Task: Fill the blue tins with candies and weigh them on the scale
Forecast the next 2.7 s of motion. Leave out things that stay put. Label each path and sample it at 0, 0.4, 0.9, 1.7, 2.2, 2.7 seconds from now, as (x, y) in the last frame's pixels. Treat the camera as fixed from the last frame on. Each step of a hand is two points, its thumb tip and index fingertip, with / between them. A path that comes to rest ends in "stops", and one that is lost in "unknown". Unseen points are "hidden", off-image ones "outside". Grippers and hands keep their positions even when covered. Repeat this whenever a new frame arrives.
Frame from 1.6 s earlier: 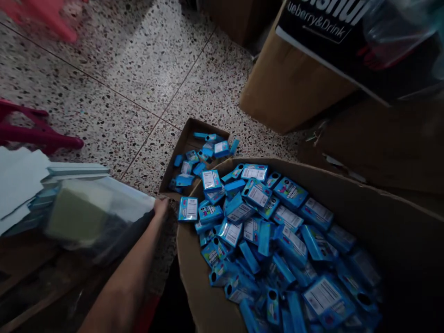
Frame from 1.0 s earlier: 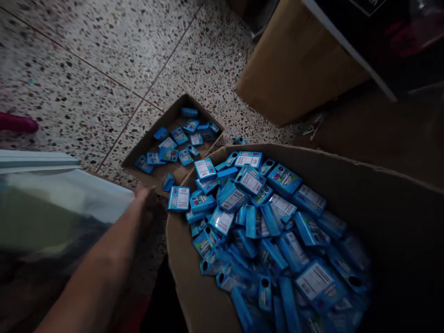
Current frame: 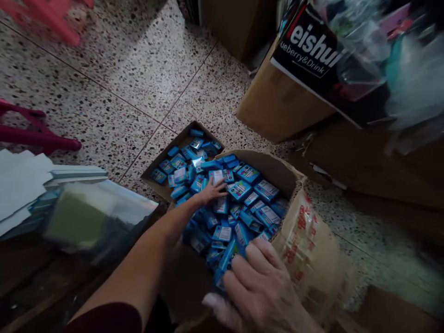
large cardboard carton of blue tins: (257, 240) (248, 235) (241, 222) (239, 221) (238, 226) (232, 221)
left hand: (215, 202)/(227, 198) (217, 197)/(225, 187) (216, 186)/(219, 183) (199, 204)/(206, 208) (205, 202)/(212, 193) (194, 177)/(203, 166)
right hand: (209, 291)/(230, 292) (207, 285)/(225, 294) (205, 269)/(224, 283) (211, 256)/(219, 278) (207, 265)/(221, 280) (208, 259)/(223, 275)

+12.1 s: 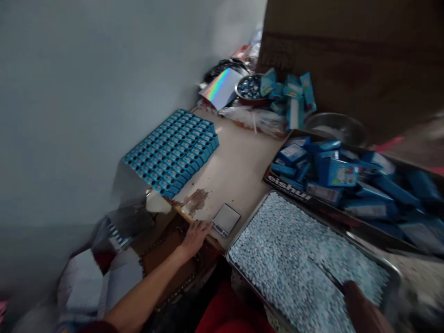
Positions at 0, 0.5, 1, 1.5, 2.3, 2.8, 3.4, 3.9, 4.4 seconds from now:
narrow metal scoop: (329, 276) (345, 302) (303, 250) (305, 241) (298, 252) (304, 239) (321, 252) (306, 246) (306, 242)
blue candy tin: hidden (284, 164) (295, 183) (267, 220) (268, 220) (270, 220) (272, 222) (268, 217) (270, 223)
left hand: (199, 234)/(212, 225) (286, 178)/(285, 165) (287, 190)/(283, 174) (263, 223)/(264, 213) (262, 223)/(267, 215) (267, 224)/(273, 218) (261, 220)/(271, 216) (266, 224)/(267, 214) (262, 225)/(272, 220)
right hand: (339, 291)/(328, 280) (376, 332)/(357, 314) (310, 259)/(302, 255) (326, 257)/(314, 250) (310, 265)/(303, 264) (324, 253)/(316, 248) (351, 275)/(336, 264) (315, 251)/(309, 250) (327, 251)/(316, 246)

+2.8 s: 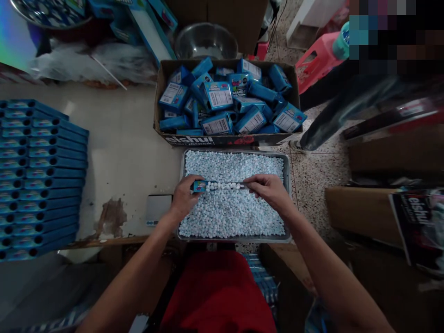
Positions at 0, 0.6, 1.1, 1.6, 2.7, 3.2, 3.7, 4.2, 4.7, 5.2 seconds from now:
narrow metal scoop: (228, 186) (241, 189) (242, 184) (229, 188) (237, 196) (231, 193) (259, 195) (236, 189) (260, 198) (234, 187)
blue candy tin: (199, 187) (202, 187) (195, 185) (200, 190) (200, 192) (201, 189) (130, 173) stops
blue candy tin: hidden hidden hidden hidden hidden hidden (219, 99) (218, 99) (196, 174) (205, 186)
left hand: (201, 191)/(203, 182) (194, 190)/(201, 182) (200, 191)/(197, 181) (197, 195)/(202, 185) (195, 198)/(199, 188) (199, 196)/(200, 186) (136, 174)/(124, 166) (205, 103)/(224, 92) (193, 179)/(197, 165) (200, 192)/(207, 182)
right hand: (248, 185)/(243, 185) (267, 190)/(258, 188) (249, 184)/(248, 185) (248, 184)/(241, 184) (256, 197)/(253, 194) (250, 192)/(240, 189) (262, 198)/(259, 199) (247, 191)/(245, 191) (276, 200)/(268, 197) (250, 185)/(244, 184)

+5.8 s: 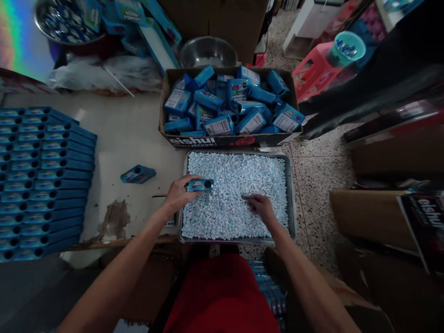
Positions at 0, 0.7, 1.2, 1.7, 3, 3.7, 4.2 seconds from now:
narrow metal scoop: (246, 197) (235, 185) (237, 184) hidden (273, 202) (228, 187) (244, 189)
left hand: (202, 191)/(201, 180) (200, 190)/(205, 180) (201, 192)/(206, 182) (201, 194)/(205, 184) (200, 198)/(201, 187) (192, 196)/(199, 185) (189, 192)/(192, 181)
right hand: (253, 199)/(250, 201) (252, 182)/(248, 181) (259, 184)/(251, 183) unknown

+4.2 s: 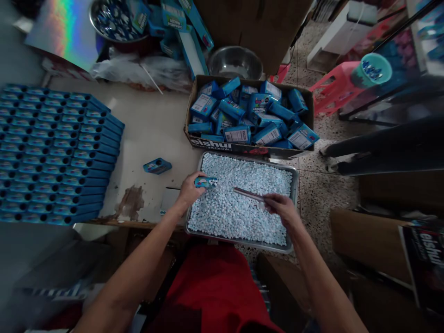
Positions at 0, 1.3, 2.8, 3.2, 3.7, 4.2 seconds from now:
narrow metal scoop: (250, 194) (262, 197) (247, 201) (250, 194) (248, 190) (244, 196)
blue candy tin: (205, 182) (183, 162) stops
blue candy tin: hidden (228, 163) (222, 184) (221, 187) (221, 185) (211, 187)
left hand: (201, 189)/(205, 179) (222, 164)/(221, 157) (214, 183)/(223, 182) (216, 186)/(218, 185) (214, 185)/(216, 184) (211, 191)/(213, 182)
right hand: (265, 200)/(263, 199) (282, 202)/(276, 201) (261, 205)/(258, 204) (268, 197)/(264, 196) (263, 193)/(256, 191) (251, 195)/(248, 198)

